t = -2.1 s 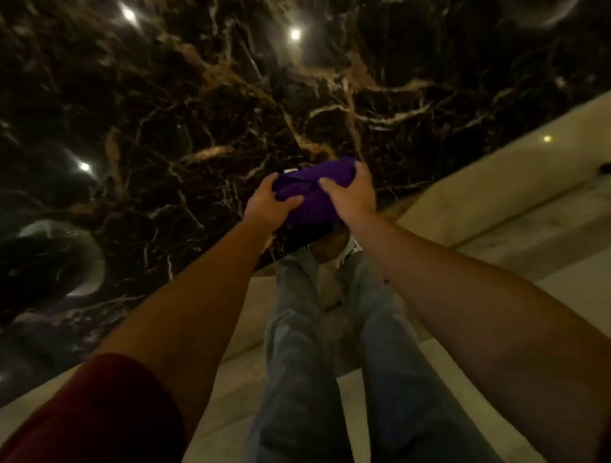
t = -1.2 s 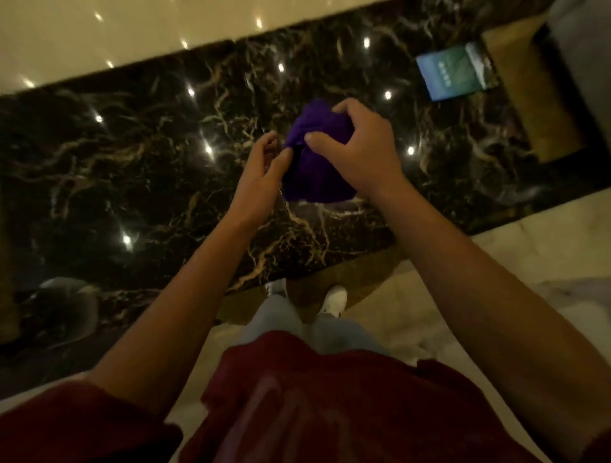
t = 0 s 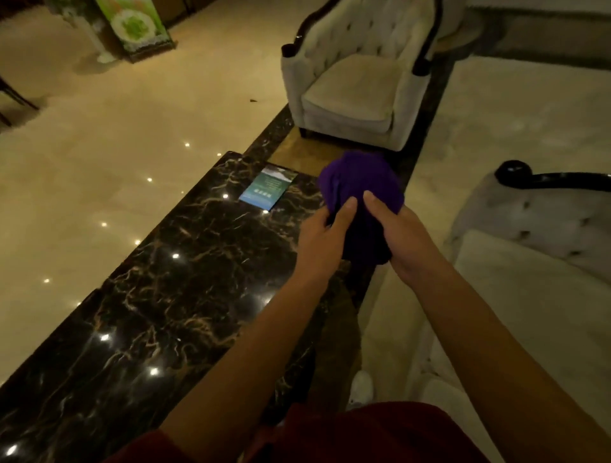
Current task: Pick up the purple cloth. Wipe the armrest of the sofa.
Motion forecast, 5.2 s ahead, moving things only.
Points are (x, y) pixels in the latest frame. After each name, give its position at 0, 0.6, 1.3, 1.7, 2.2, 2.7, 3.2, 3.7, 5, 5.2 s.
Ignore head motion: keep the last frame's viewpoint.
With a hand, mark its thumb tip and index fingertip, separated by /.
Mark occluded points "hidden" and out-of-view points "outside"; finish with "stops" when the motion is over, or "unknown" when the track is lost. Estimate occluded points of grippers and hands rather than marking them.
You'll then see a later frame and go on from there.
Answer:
purple cloth: (361, 199) (494, 148) (548, 128) (538, 144) (518, 158) (530, 161) (561, 164) (552, 164) outside outside
left hand: (353, 200)/(357, 204) (493, 130)/(485, 135) (548, 97)/(554, 127) (493, 169)/(485, 151) (503, 182)/(499, 171) (498, 185)/(493, 175) (519, 176)/(514, 158) (527, 180)/(521, 166) outside/(610, 183) outside
right hand: (360, 190)/(364, 186) (516, 121)/(500, 134) (543, 123)/(560, 115) (534, 145)/(547, 140) (516, 160)/(522, 157) (527, 164)/(534, 163) (559, 166)/(565, 164) (552, 169)/(555, 166) outside outside

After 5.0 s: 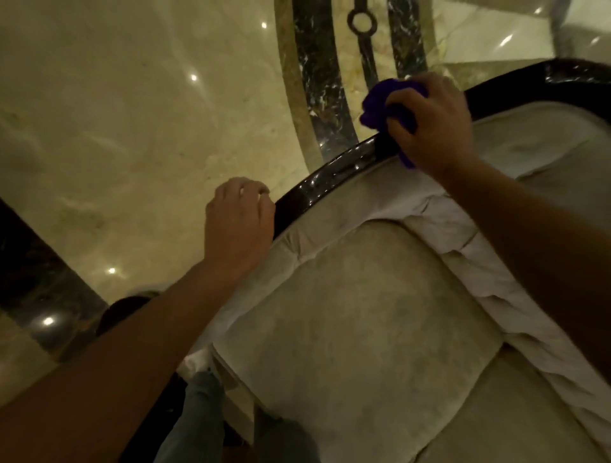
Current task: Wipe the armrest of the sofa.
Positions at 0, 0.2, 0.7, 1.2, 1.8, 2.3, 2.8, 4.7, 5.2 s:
purple cloth: (391, 110) (401, 99) (376, 110) (388, 101) (522, 44) (433, 82) outside (581, 48) outside
left hand: (260, 198)/(261, 199) (267, 185)/(266, 194) (287, 185)/(270, 186) (310, 207)/(313, 172) (382, 186)/(389, 148) (373, 184)/(387, 148) (498, 128)/(506, 82) (506, 146)/(519, 75) (510, 143)/(522, 71)
right hand: (390, 120)/(397, 97) (392, 116)/(401, 97) (373, 126)/(380, 104) (370, 120)/(377, 109) (510, 57)/(526, 47) (417, 98)/(417, 85) outside (605, 30)/(606, 31) unknown

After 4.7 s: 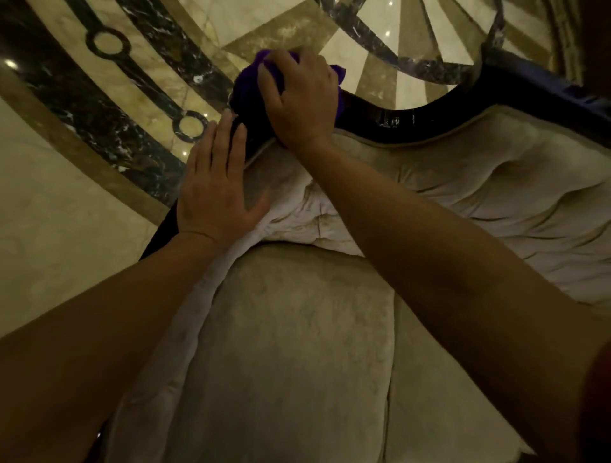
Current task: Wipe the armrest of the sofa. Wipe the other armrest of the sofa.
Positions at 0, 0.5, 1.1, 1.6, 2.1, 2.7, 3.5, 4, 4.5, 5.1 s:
purple cloth: (265, 81) (341, 105) (450, 139) outside hidden outside outside outside outside outside
left hand: (269, 187)/(235, 125) (270, 186)/(235, 121) (252, 193)/(235, 137) outside unknown

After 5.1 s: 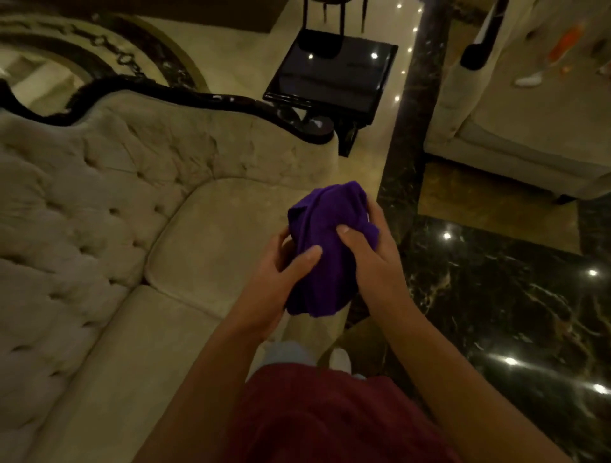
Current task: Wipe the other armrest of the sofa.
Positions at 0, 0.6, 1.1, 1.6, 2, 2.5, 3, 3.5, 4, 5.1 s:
purple cloth: (328, 246) (319, 113) (312, 77) (315, 64) (321, 87) (313, 121) (309, 119) (308, 123) (272, 113) (238, 100)
left hand: (318, 245)/(308, 221) (320, 94)/(320, 113) (311, 78)/(303, 83) (295, 66)/(314, 76) (272, 108)/(276, 115) (270, 129)/(256, 133) (272, 129)/(255, 133) (270, 127)/(252, 133) (249, 123)/(230, 129) (224, 126)/(208, 128)
right hand: (336, 224)/(344, 190) (334, 78)/(318, 88) (324, 68)/(322, 55) (313, 67)/(317, 53) (324, 92)/(325, 76) (314, 130)/(316, 119) (311, 123)/(311, 111) (308, 133)/(308, 118) (274, 123)/(274, 104) (237, 107)/(236, 95)

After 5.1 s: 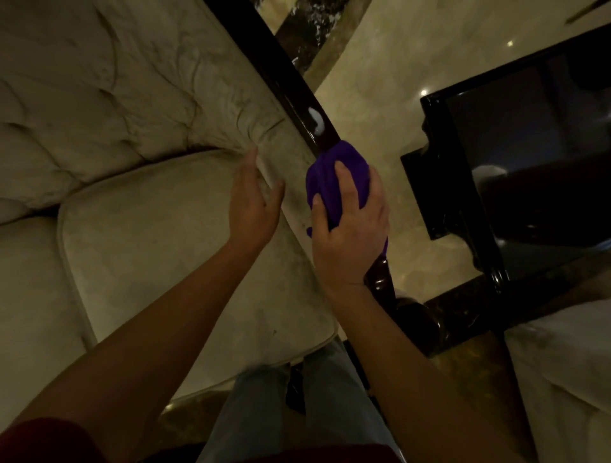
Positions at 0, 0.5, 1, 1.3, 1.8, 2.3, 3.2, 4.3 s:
purple cloth: (336, 181) (321, 140) (289, 88) (248, 35) outside outside outside outside
left hand: (281, 179)/(253, 150) (288, 152)/(262, 116) (284, 157)/(262, 115) (258, 158)/(251, 121) (177, 57)/outside outside outside outside
right hand: (320, 195)/(344, 164) (306, 155)/(332, 117) (276, 106)/(295, 61) (239, 53)/(253, 1) outside outside outside outside

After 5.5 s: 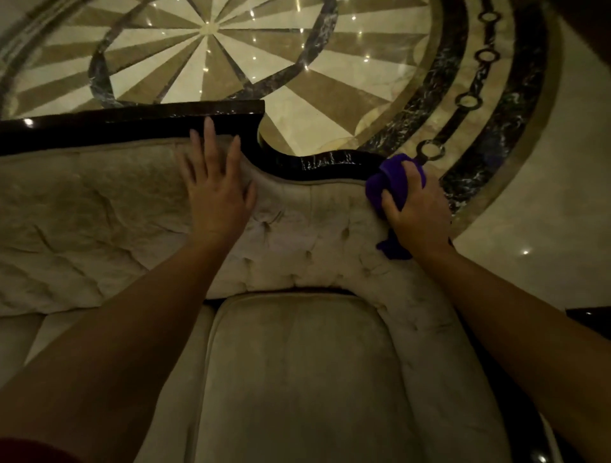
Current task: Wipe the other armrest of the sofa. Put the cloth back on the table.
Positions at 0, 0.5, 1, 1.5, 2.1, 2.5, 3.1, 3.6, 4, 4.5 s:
purple cloth: (393, 186) (482, 352) outside hidden hidden hidden hidden hidden hidden hidden
left hand: (253, 182)/(233, 138) (333, 313)/(317, 270) outside/(379, 449) unknown
right hand: (384, 193)/(407, 165) (477, 344)/(490, 321) (416, 433)/(422, 361) unknown

